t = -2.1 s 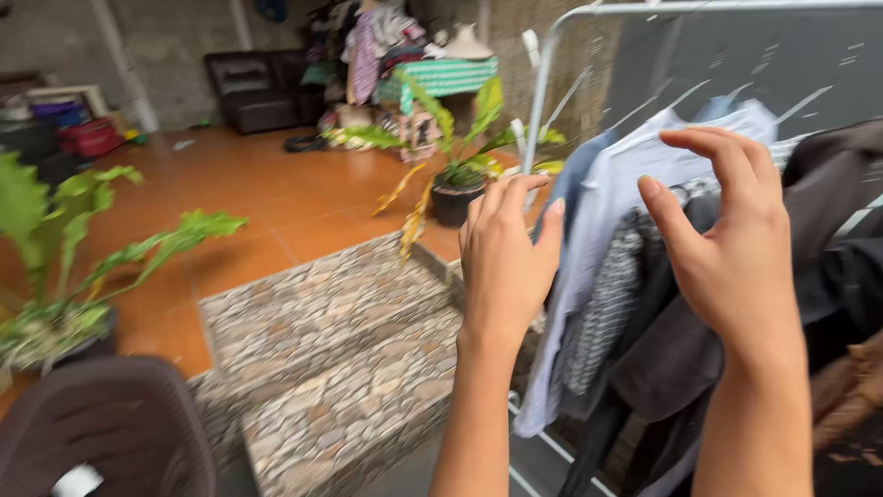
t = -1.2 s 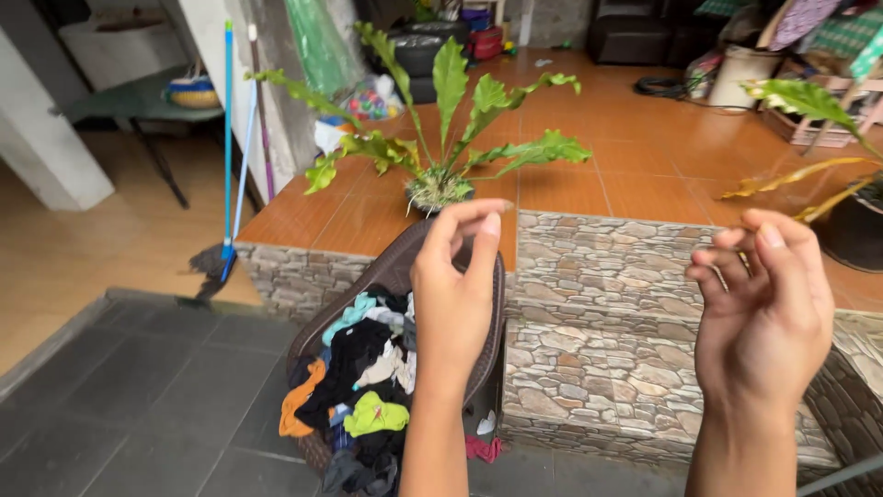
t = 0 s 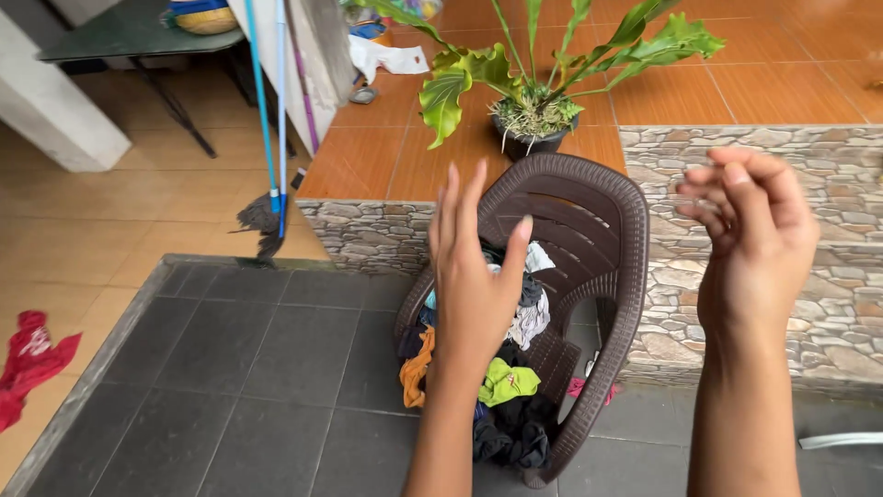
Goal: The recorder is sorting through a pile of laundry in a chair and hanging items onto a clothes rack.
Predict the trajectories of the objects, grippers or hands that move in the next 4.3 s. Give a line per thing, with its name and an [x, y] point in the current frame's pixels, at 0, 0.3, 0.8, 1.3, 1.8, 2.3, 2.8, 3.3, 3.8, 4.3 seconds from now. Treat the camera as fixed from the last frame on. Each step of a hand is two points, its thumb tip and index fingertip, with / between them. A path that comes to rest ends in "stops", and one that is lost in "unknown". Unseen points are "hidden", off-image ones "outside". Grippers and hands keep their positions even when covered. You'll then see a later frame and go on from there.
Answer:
black T-shirt: hidden hidden hidden hidden hidden hidden hidden [499, 240] [507, 269] [522, 296]
turquoise patterned shorts: [430, 298] [430, 298] [430, 298] [430, 298] [430, 298] [430, 298] [430, 298] [430, 298] [430, 298] [501, 278]
dark green-black garment: hidden hidden hidden hidden hidden hidden [505, 254] [550, 339] [543, 342] [543, 342]
small white cloth: [537, 258] [537, 258] [537, 258] [537, 258] [537, 258] [537, 258] [540, 280] [565, 376] hidden hidden
left hand: [527, 224]/[478, 161] [457, 207]/[426, 165] [438, 120]/[416, 87] [458, 86]/[448, 57] [480, 140]/[485, 112] [484, 221]/[492, 198] [484, 239]/[488, 212] [479, 248]/[484, 219] [476, 261]/[474, 233] [480, 239]/[476, 212]
right hand: [737, 167]/[724, 155] [643, 178]/[635, 171] [556, 111]/[552, 107] [532, 152]/[533, 150] [506, 194]/[508, 192] [489, 243]/[500, 213] [509, 273]/[512, 264] [544, 348]/[544, 352] [481, 299]/[483, 298] [551, 308]/[553, 307]

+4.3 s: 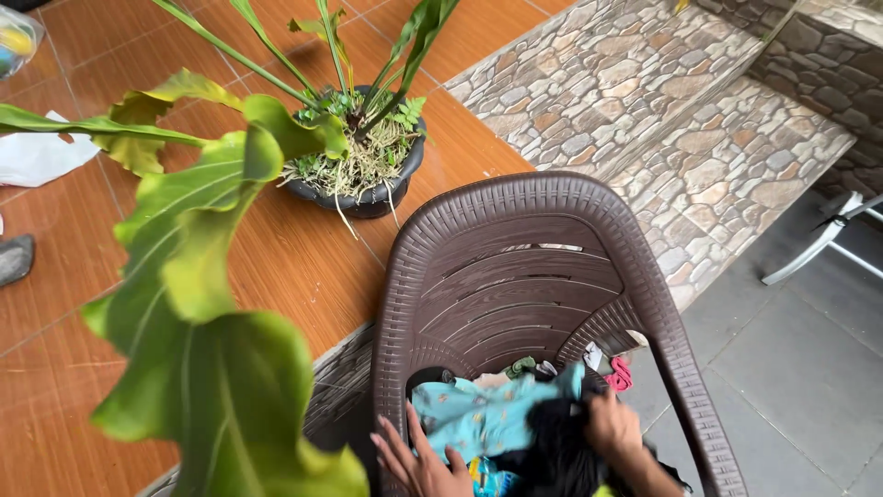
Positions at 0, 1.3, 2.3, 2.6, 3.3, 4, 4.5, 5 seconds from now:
black T-shirt: [559, 445] [554, 488] [592, 373] outside outside outside outside outside
turquoise patterned shorts: [486, 414] outside outside outside outside outside outside hidden
left hand: [452, 444]/[408, 407] [454, 445]/[414, 395] [540, 481]/[479, 359] [550, 486]/[506, 394] outside unknown
right hand: [593, 413]/[587, 404] [571, 428]/[558, 431] [701, 372]/[655, 367] outside outside outside outside outside

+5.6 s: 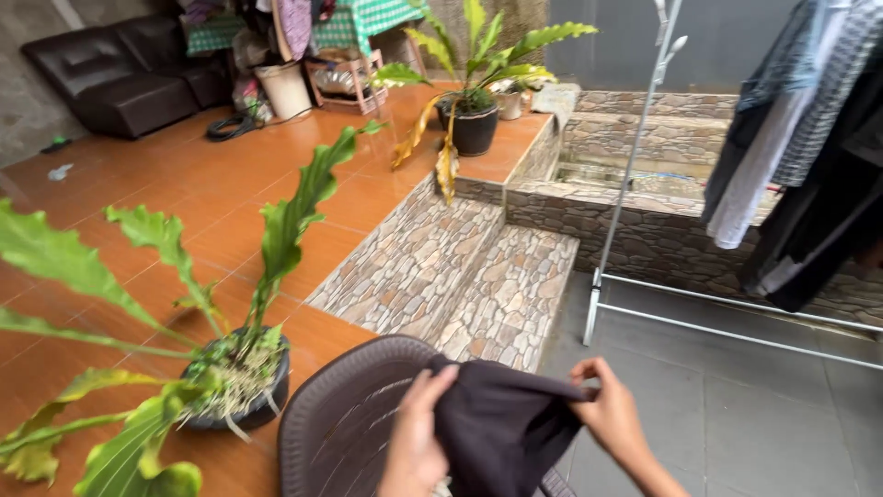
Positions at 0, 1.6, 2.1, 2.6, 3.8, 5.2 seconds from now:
black T-shirt: [504, 428] hidden hidden hidden [674, 99] [705, 88]

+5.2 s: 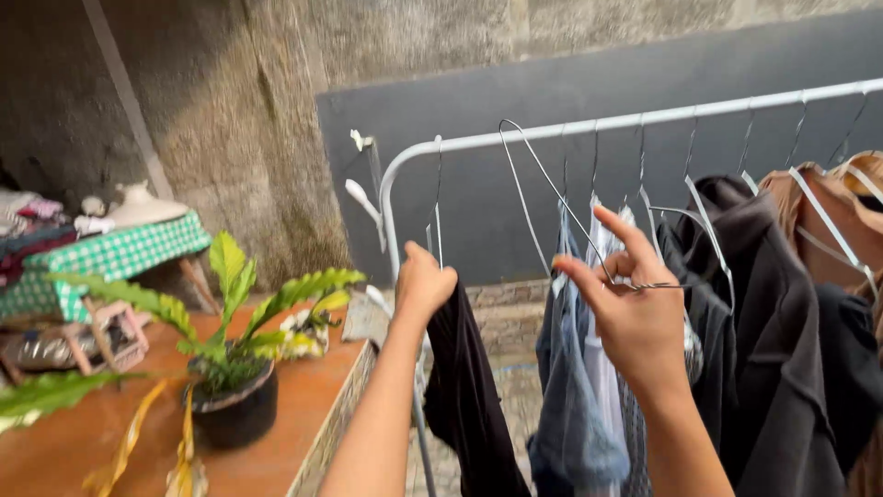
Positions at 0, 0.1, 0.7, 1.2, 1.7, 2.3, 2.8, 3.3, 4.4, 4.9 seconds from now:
black T-shirt: [469, 400] [457, 418] outside outside outside outside outside [657, 495] [501, 329] [520, 412]
wire hanger with dark hook: [579, 262] [568, 299] outside outside outside outside outside [728, 432] [516, 199] hidden
white wire hanger: [437, 235] [442, 247] [444, 260] [444, 260] [444, 260] [444, 260] [444, 260] [445, 248] [450, 233] hidden
left hand: [441, 271]/[421, 258] [432, 277]/[415, 267] [327, 362]/[319, 368] outside/[188, 493] outside outside [334, 415]/[327, 423] [470, 276]/[429, 269] [406, 246]/[372, 201] [356, 312]/[311, 243]
right hand: [564, 271]/[603, 212] [573, 264]/[574, 242] outside outside [309, 351]/[333, 371] outside [528, 455]/[495, 467] [635, 297]/[602, 305] [515, 182]/[507, 186] [447, 230]/[456, 189]

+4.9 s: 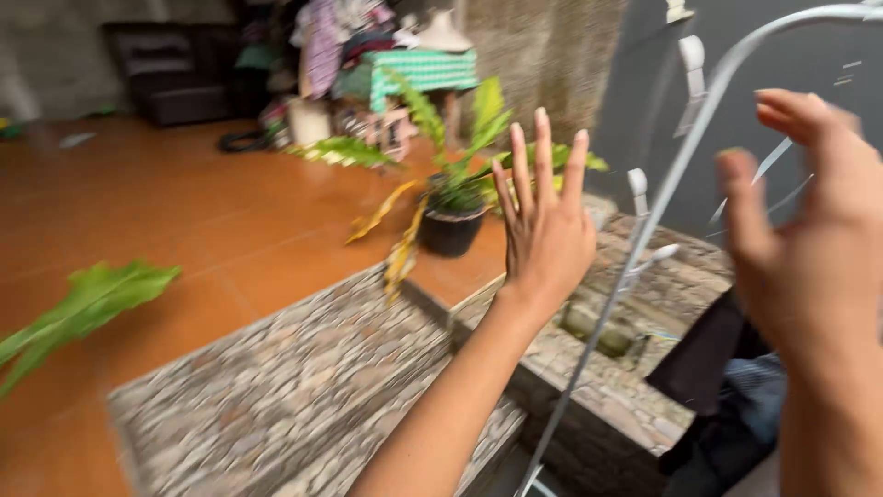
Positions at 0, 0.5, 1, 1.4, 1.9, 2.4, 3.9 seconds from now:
left hand: [581, 209]/[577, 129] outside unknown
right hand: [730, 158]/[774, 114] outside outside outside unknown

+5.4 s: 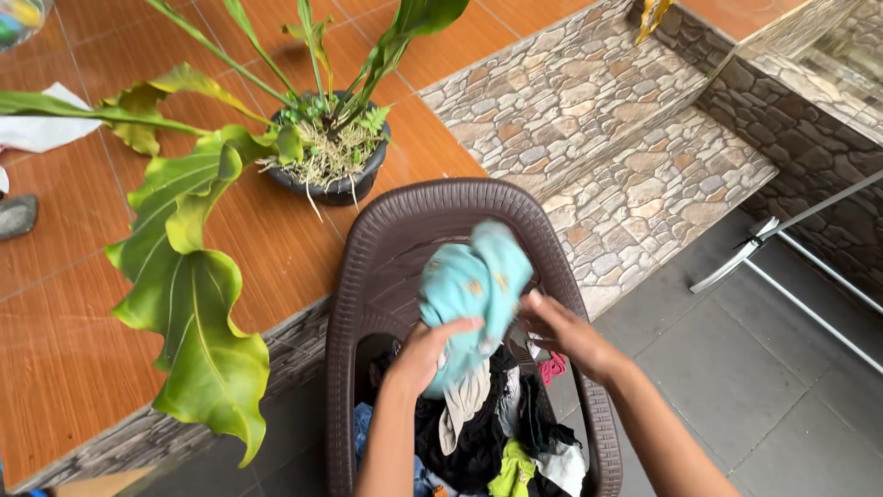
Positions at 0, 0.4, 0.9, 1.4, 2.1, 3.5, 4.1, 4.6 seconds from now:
turquoise patterned shorts: [472, 297] [460, 322] [454, 307] [461, 347] [449, 200] [443, 213] stops
beige garment: [465, 403] [465, 403] [465, 403] [465, 403] [465, 403] [462, 245] [583, 401] [700, 342]
left hand: [476, 323]/[482, 318] [414, 310]/[435, 297] [405, 299]/[395, 295] [438, 370]/[431, 335] [389, 197]/[376, 185] [469, 342]/[457, 321] [478, 331]/[471, 298] [509, 344]/[465, 292]
right hand: [529, 301]/[511, 324] [524, 295]/[510, 290] [563, 294]/[556, 282] [509, 312]/[513, 309] [507, 159]/[518, 162] [503, 297]/[487, 301] [545, 331]/[523, 310] [595, 225]/[568, 214]

